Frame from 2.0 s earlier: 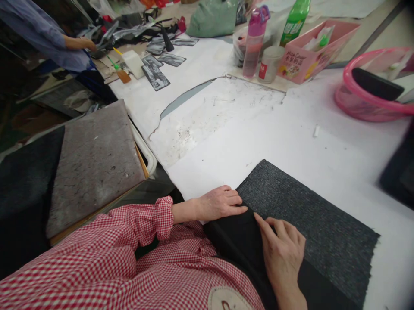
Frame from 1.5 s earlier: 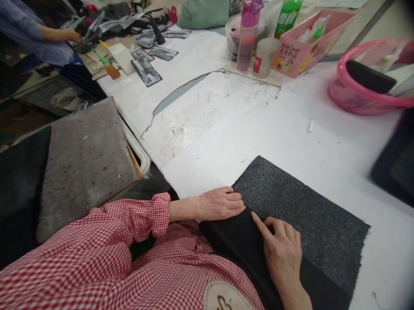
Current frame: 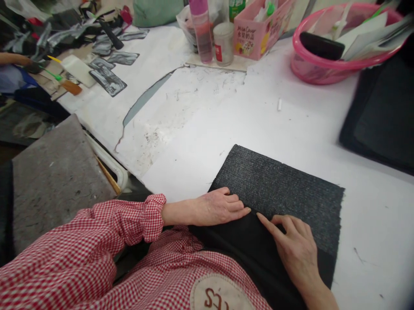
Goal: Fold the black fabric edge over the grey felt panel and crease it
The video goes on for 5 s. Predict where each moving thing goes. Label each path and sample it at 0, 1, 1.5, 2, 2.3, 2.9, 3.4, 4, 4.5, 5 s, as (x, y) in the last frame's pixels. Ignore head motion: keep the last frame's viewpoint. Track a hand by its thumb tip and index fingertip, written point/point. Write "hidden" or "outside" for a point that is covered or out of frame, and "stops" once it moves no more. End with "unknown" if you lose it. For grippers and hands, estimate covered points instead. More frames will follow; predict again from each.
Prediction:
black fabric sheet: (259, 250) (265, 254) (268, 260) (272, 263) (273, 264) (274, 264) (274, 263) stops
left hand: (238, 212)/(249, 210) (254, 223)/(267, 220) (259, 226)/(276, 224) (266, 232)/(283, 231) (269, 234)/(287, 233) (279, 241)/(295, 239) (286, 245)/(303, 243) (298, 253)/(314, 250) (309, 260)/(322, 255) (307, 258)/(330, 259)
right hand: (274, 228)/(261, 214) (289, 238)/(277, 223) (296, 244)/(284, 229) (315, 252)/(299, 238) (318, 256)/(301, 240) (325, 260)/(309, 245) (328, 264)/(315, 249) (350, 274)/(329, 257) (346, 275)/(331, 257) (363, 285)/(359, 269)

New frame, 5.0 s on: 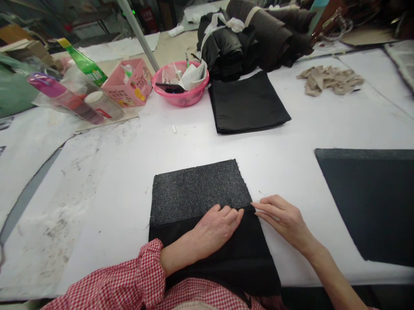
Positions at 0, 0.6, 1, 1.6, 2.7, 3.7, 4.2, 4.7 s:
black fabric sheet: (212, 250) (212, 250) (213, 249) (211, 253) (206, 259) (200, 267) (208, 271) (204, 288)
left hand: (234, 222)/(244, 211) (237, 223)/(247, 211) (240, 222)/(250, 210) (230, 224)/(238, 213) (193, 233)/(200, 225) (139, 253)/(140, 256) (143, 292)/(146, 301) (155, 294)/(153, 301)
right hand: (261, 212)/(253, 205) (259, 212)/(251, 209) (266, 213)/(255, 207) (265, 217)/(250, 207) (244, 218)/(250, 217) unknown

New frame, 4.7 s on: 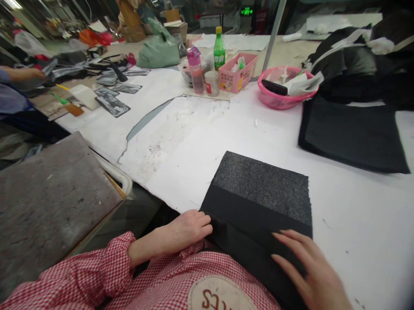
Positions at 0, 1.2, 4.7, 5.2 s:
black fabric sheet: (254, 254) (246, 226) hidden (241, 215)
left hand: (206, 230)/(205, 233) (207, 243)/(229, 216) unknown
right hand: (270, 254)/(265, 237) (259, 219)/(258, 216) unknown

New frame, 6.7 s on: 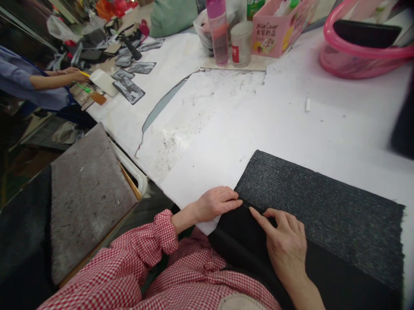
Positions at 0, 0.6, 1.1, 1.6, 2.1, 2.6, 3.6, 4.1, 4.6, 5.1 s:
black fabric sheet: (275, 260) (273, 260) (273, 261) (276, 261) (280, 266) (283, 267) (286, 267) (290, 270) (291, 271) (294, 276)
left hand: (237, 206)/(241, 203) (236, 205)/(241, 204) (236, 206)/(242, 204) (228, 202)/(235, 200) (233, 207)/(243, 204) (242, 213)/(251, 210) (245, 216)/(260, 213) (248, 216)/(262, 215) (253, 221)/(268, 220) (261, 225)/(277, 224)
right hand: (268, 220)/(253, 209) (268, 220)/(253, 208) (268, 219)/(252, 207) (267, 220)/(252, 207) (266, 220)/(252, 207) (266, 221)/(256, 210) (281, 228)/(267, 217) (293, 234)/(280, 224) (292, 237)/(279, 223) (309, 246)/(294, 232)

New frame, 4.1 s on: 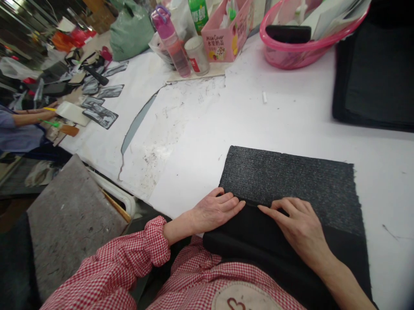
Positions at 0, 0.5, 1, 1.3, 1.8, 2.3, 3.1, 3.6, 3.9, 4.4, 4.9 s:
black fabric sheet: (275, 245) (276, 245) (279, 249) (280, 250) (286, 254) (289, 256) (293, 257) (294, 260) stops
left hand: (233, 208)/(245, 203) (239, 211)/(251, 206) (246, 213)/(258, 208) (253, 214)/(267, 209) (261, 218)/(277, 213) (268, 220)/(284, 215) (284, 225)/(299, 219) (292, 228)/(308, 223) (298, 230)/(317, 225) (303, 232)/(327, 229) (317, 238)/(339, 234)
right hand: (273, 213)/(261, 207) (273, 215)/(260, 206) (289, 219)/(273, 211) (287, 221)/(273, 211) (307, 224)/(291, 216) (316, 228)/(301, 220) (333, 232)/(314, 223) (341, 238)/(322, 226) (354, 243)/(334, 231) (369, 247)/(345, 234) (378, 251)/(351, 236)

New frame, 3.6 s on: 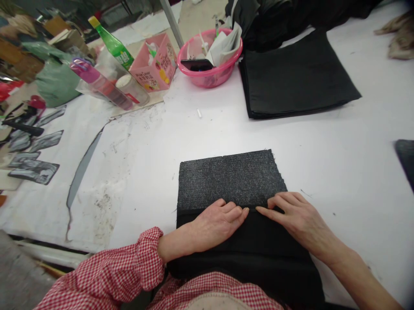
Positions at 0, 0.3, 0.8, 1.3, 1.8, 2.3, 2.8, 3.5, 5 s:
left hand: (238, 220)/(249, 210) (242, 220)/(255, 209) (248, 220)/(262, 209) (257, 220)/(270, 209) (266, 220)/(279, 210) (267, 219)/(279, 209) (272, 221)/(282, 210) (277, 219)/(289, 209) (233, 223)/(246, 218)
right hand: (271, 213)/(258, 208) (280, 213)/(266, 209) (289, 212)/(274, 208) (295, 212)/(277, 208) (300, 213)/(285, 208) (305, 211)/(295, 202) (301, 211)/(290, 209) (315, 215)/(300, 204) (293, 213)/(293, 211)

